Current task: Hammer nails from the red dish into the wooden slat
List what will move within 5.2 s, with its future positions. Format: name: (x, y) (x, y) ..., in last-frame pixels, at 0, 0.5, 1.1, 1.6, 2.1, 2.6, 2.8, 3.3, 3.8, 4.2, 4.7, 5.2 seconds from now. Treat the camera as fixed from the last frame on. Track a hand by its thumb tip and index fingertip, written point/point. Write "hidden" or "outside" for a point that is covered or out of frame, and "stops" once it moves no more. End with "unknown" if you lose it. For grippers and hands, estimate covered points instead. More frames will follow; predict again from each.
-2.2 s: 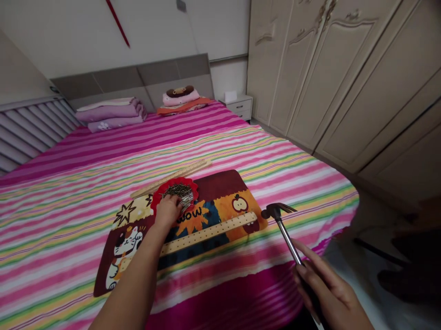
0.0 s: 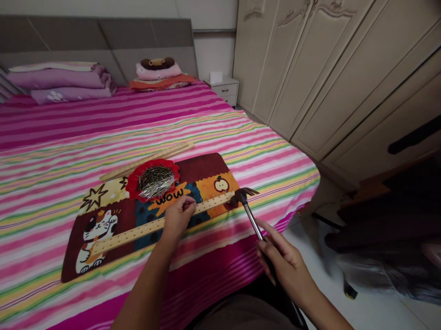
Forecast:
claw hammer with steel shaft: (260, 237) (222, 224) (231, 225) (247, 230) (247, 232) (245, 238) (243, 241) (246, 241) (247, 240) (243, 239) (231, 230) (208, 225)
small metal nail: hidden hidden hidden hidden (147, 180) (153, 217) (162, 216) (180, 205) (187, 199) (191, 206) stops
left hand: (196, 203)/(195, 205) (195, 205)/(196, 207) (185, 203)/(188, 200) (167, 185)/(169, 187) (149, 178)/(147, 180) (156, 215)/(151, 215) (163, 217)/(161, 216) (179, 207)/(180, 206) (187, 201)/(188, 199) (190, 205)/(190, 205) (189, 205)/(190, 207) (188, 208)/(189, 210)
right hand: (259, 237)/(253, 220) (225, 228)/(214, 211) (234, 231)/(226, 212) (248, 235)/(241, 217) (247, 238)/(241, 218) (243, 241)/(238, 223) (240, 243)/(235, 224) (244, 242)/(238, 225) (245, 242)/(238, 224) (240, 240)/(234, 222) (230, 235)/(223, 215) (210, 232)/(200, 215)

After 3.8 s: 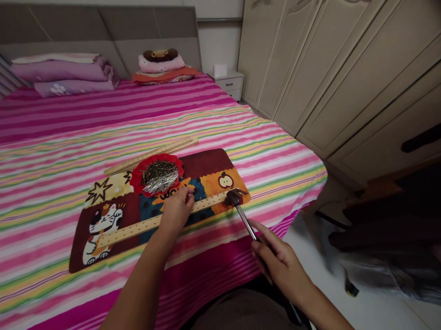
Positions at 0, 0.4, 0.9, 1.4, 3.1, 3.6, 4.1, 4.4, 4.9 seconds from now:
claw hammer with steel shaft: (254, 237) (250, 237) (238, 228) (215, 222) hidden hidden (249, 241) (250, 241) (242, 241)
small metal nail: (192, 194) (196, 202) (196, 201) (195, 203) hidden hidden hidden hidden hidden
small metal nail: hidden hidden hidden hidden (132, 183) (116, 186) (178, 202) (181, 203) (185, 206)
left hand: (192, 197)/(194, 195) (196, 201)/(195, 201) (194, 201)/(195, 203) (193, 203)/(194, 206) (133, 180)/(135, 184) (117, 183)/(117, 184) (181, 200)/(177, 201) (183, 201)/(179, 203) (185, 205)/(186, 207)
right hand: (252, 240)/(245, 221) (248, 237)/(240, 219) (238, 232)/(230, 212) (217, 229)/(207, 211) unknown

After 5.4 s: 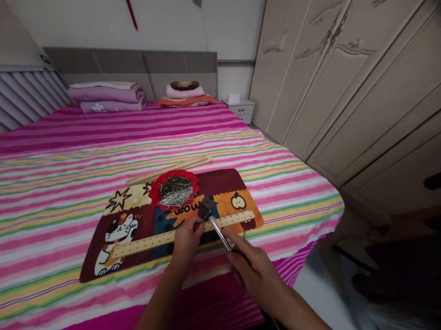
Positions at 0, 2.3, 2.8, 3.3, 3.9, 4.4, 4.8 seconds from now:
claw hammer with steel shaft: (228, 247) hidden hidden hidden (259, 271) (257, 269) (255, 269)
small metal nail: hidden (152, 195) (154, 206) (152, 223) (189, 224) (194, 225) (195, 225)
left hand: (202, 224)/(202, 226) (155, 191)/(150, 196) (152, 202)/(147, 201) (147, 230)/(153, 229) (191, 223)/(187, 224) (196, 223)/(193, 225) (196, 224)/(195, 225)

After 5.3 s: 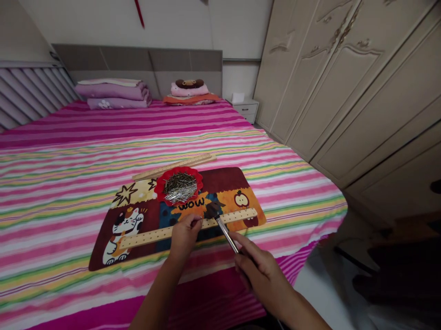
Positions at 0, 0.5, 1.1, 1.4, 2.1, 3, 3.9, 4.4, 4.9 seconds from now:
claw hammer with steel shaft: (234, 247) (225, 245) (249, 256) (253, 253) (255, 255) (259, 260) (256, 261) (233, 249) (224, 246)
small metal nail: hidden hidden hidden hidden (173, 193) (183, 211) (196, 217) (197, 221) (196, 221)
left hand: (200, 220)/(201, 222) (200, 220)/(200, 224) (180, 204)/(182, 202) (175, 197)/(181, 198) (172, 194)/(172, 197) (182, 218)/(180, 207) (200, 215)/(193, 217) (198, 221)/(197, 223) (197, 221)/(196, 222)
right hand: (237, 254)/(226, 236) (228, 248)/(217, 231) (251, 260)/(243, 241) (257, 257)/(248, 240) (258, 257)/(249, 239) (260, 263)/(250, 243) (257, 262)/(246, 243) (235, 253)/(224, 235) (226, 250)/(216, 231)

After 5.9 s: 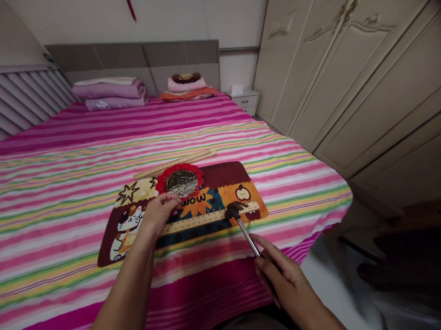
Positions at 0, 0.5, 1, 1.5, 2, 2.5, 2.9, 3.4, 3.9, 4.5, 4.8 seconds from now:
claw hammer with steel shaft: (256, 251) (252, 256) (250, 254) (213, 239) (238, 244) (252, 246) (251, 250) (249, 254) (249, 255) (203, 243) (208, 248)
small metal nail: (178, 202) (189, 217) (191, 218) (192, 218) hidden hidden hidden hidden hidden hidden hidden
small metal nail: hidden hidden hidden hidden hidden hidden (175, 191) (178, 217) (185, 220) stops
left hand: (182, 198)/(178, 200) (193, 215)/(187, 216) (192, 217)/(190, 219) (190, 219)/(190, 221) (185, 211)/(185, 210) (178, 193)/(182, 194) (176, 191)/(175, 193) (181, 216)/(177, 218) (187, 219)/(185, 221) (182, 222)/(184, 223) (182, 223)/(184, 224)
right hand: (257, 254)/(247, 234) (254, 259)/(243, 237) (251, 258)/(241, 238) (214, 244)/(202, 223) (242, 250)/(232, 231) (253, 248)/(244, 232) (251, 253)/(243, 235) (250, 259)/(241, 238) (251, 259)/(241, 238) (204, 248)/(194, 229) (210, 255)/(202, 236)

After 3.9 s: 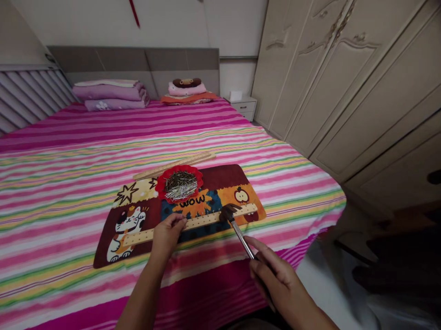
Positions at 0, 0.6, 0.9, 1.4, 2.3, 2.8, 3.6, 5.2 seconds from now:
claw hammer with steel shaft: (249, 253) (205, 240) (210, 246) (248, 243) (246, 255) (245, 260) (244, 262) (212, 246)
small metal nail: hidden hidden hidden hidden (156, 198) (152, 236) (161, 239) (180, 223)
left hand: (188, 218)/(185, 220) (183, 221)/(185, 223) (183, 222)/(185, 224) (176, 195)/(180, 195) (162, 194)/(158, 200) (150, 231)/(148, 235) (161, 239)/(160, 243) (179, 222)/(181, 223)
right hand: (252, 256)/(241, 237) (206, 245)/(196, 227) (212, 251)/(204, 234) (251, 246)/(244, 229) (248, 259)/(241, 239) (246, 264)/(239, 243) (244, 265)/(238, 244) (214, 251)/(203, 233)

